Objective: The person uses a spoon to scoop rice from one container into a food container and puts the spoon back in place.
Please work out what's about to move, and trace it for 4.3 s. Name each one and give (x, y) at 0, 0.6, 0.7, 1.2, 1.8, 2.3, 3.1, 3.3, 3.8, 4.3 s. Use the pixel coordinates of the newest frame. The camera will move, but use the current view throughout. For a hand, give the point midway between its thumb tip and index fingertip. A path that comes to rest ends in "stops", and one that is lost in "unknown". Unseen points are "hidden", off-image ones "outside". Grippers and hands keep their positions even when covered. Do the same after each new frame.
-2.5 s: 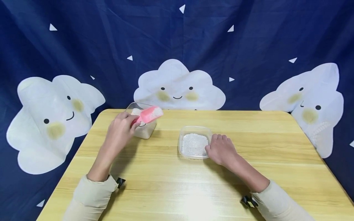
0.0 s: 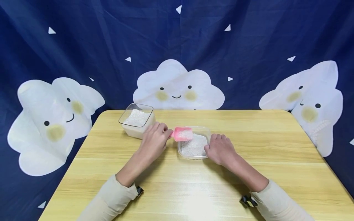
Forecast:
pink plastic scoop: (182, 134) (185, 136) (186, 136) (187, 135) (188, 133) (184, 127) (170, 121) (167, 119) (159, 116) (150, 114)
left hand: (170, 133) (173, 133) (174, 133) (178, 131) (178, 128) (169, 123) (153, 117) (151, 117) (142, 114) (133, 111)

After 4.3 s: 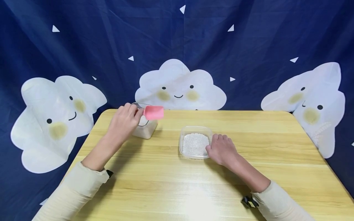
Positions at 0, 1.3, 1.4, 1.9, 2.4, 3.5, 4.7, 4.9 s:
pink plastic scoop: (153, 113) (137, 114) (136, 115) (134, 117) (138, 119) (140, 118) (138, 113) (138, 113)
left hand: (136, 110) (121, 111) (122, 111) (123, 112) (125, 115) stops

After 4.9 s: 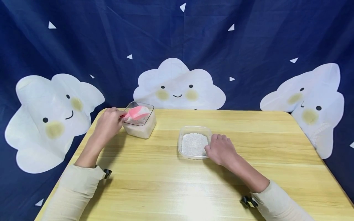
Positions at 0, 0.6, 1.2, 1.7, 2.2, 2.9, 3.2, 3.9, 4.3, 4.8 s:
pink plastic scoop: (137, 113) (137, 111) (142, 110) (148, 112) (154, 115) (162, 119) (165, 121) (172, 125) (177, 128) (181, 132)
left hand: (124, 116) (125, 114) (130, 114) (136, 117) (142, 120) (149, 123) (152, 124) (160, 127) (165, 129) (169, 132)

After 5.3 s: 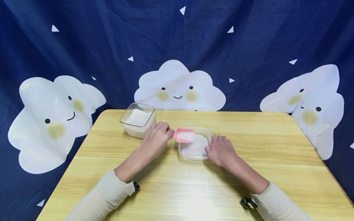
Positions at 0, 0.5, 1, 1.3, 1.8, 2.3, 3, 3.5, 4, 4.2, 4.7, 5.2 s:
pink plastic scoop: (184, 135) (185, 135) (187, 135) (187, 134) (186, 133) (183, 129) (173, 121) (167, 116) (159, 113) (155, 112) (147, 110) (139, 111)
left hand: (169, 134) (169, 131) (176, 130) (176, 129) (175, 128) (170, 124) (158, 117) (151, 114) (142, 112) (139, 111) (131, 110) (123, 110)

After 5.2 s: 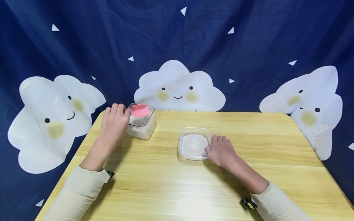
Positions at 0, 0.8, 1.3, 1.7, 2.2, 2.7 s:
pink plastic scoop: (139, 111) (139, 115) (138, 117) stops
left hand: (123, 110) (123, 112) (124, 114) (125, 118) (125, 120) (131, 119)

